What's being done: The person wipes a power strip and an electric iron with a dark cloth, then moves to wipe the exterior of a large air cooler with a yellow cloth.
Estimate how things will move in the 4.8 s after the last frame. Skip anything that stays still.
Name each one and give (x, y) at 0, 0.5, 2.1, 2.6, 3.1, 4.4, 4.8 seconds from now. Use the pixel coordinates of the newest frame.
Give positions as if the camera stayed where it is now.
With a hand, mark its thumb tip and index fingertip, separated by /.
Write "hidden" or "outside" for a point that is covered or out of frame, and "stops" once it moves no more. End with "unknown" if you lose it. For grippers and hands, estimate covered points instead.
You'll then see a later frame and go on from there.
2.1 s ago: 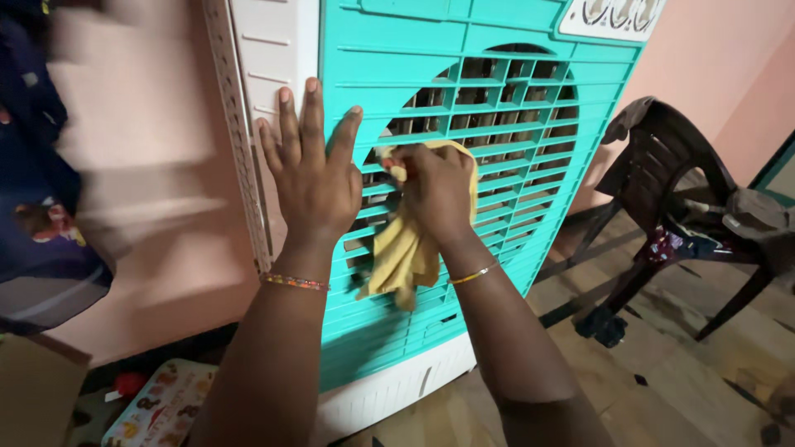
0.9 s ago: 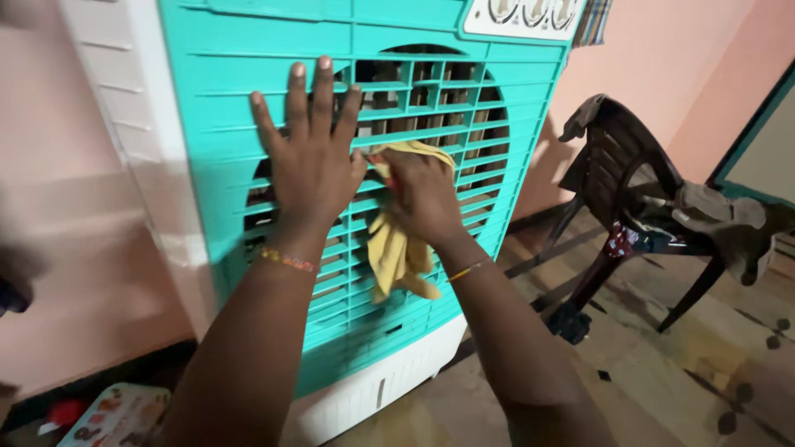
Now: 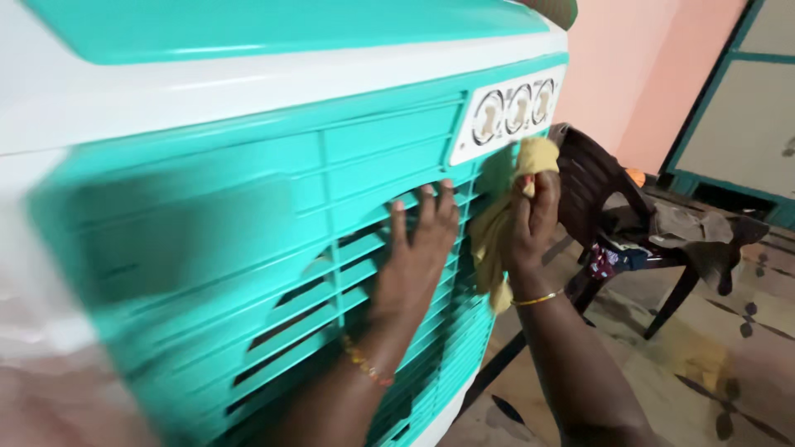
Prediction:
yellow cloth: (503, 217) (469, 235) (534, 114) (510, 254) (492, 285) (469, 308) (492, 286)
left hand: (435, 242)/(451, 195) (432, 257)/(445, 207) (539, 109)/(540, 35) (536, 108)/(507, 87) unknown
right hand: (520, 191)/(529, 164) (460, 224)/(460, 186) (558, 71)/(546, 54) (521, 191)/(523, 174) (505, 249)/(508, 235) (477, 313)/(474, 299) (491, 300)/(498, 263)

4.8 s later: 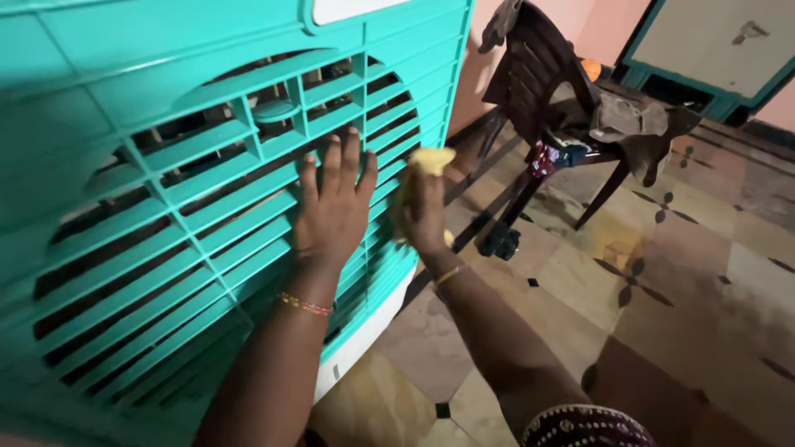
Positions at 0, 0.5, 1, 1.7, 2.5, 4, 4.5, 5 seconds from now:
yellow cloth: (416, 189) (423, 223) (444, 191) (431, 212) (431, 204) (410, 234) (409, 221) (427, 164)
left hand: (361, 185)/(364, 153) (361, 182)/(362, 153) (357, 181)/(360, 150) (359, 184)/(363, 154) (360, 183)/(362, 154) (305, 197)/(305, 151) (307, 201)/(305, 157) (308, 202)/(301, 159)
right hand: (415, 204)/(421, 163) (407, 196)/(403, 175) (436, 180)/(433, 166) (428, 197)/(423, 189) (436, 188)/(435, 162) (418, 210)/(418, 185) (398, 198)/(389, 186) (398, 183)/(403, 159)

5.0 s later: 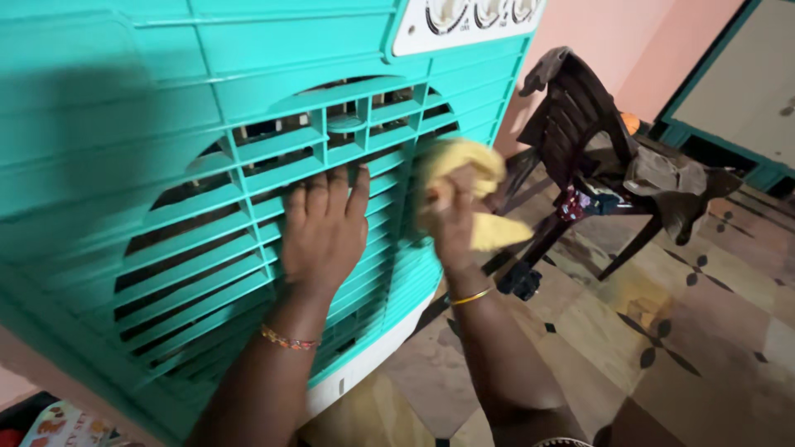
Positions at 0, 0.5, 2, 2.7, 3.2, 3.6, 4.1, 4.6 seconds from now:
yellow cloth: (466, 189) (416, 210) (378, 224) (389, 230) (406, 229) (405, 250) (393, 228) (349, 273)
left hand: (355, 207)/(357, 167) (364, 202)/(359, 177) (232, 245)/(213, 216) (262, 237)/(237, 208) (341, 219)/(342, 188) (345, 217)/(341, 190) (277, 280)/(281, 254) (224, 293)/(210, 265)
right hand: (436, 203)/(444, 181) (380, 213)/(408, 171) (362, 202)/(358, 175) (357, 240)/(361, 214) (385, 222)/(379, 193) (387, 227)/(372, 203) (375, 213)/(371, 192) (331, 257)/(346, 220)

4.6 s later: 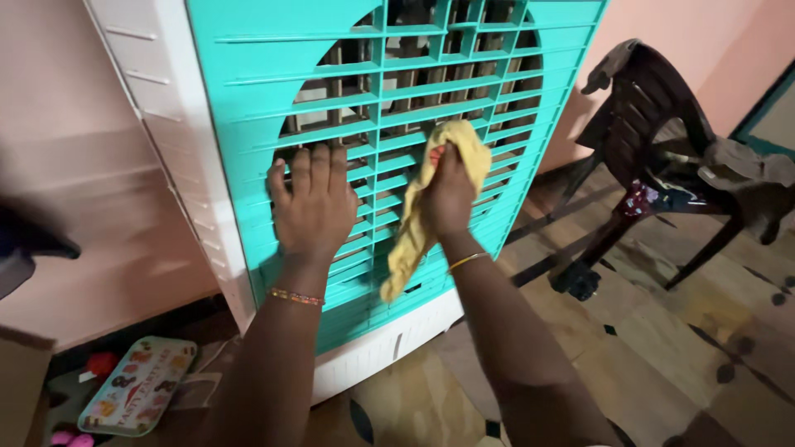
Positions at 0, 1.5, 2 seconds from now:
yellow cloth: (432, 196) (505, 198) (474, 221)
right hand: (416, 181)/(435, 144) (467, 181)/(472, 162) (465, 190)/(470, 173)

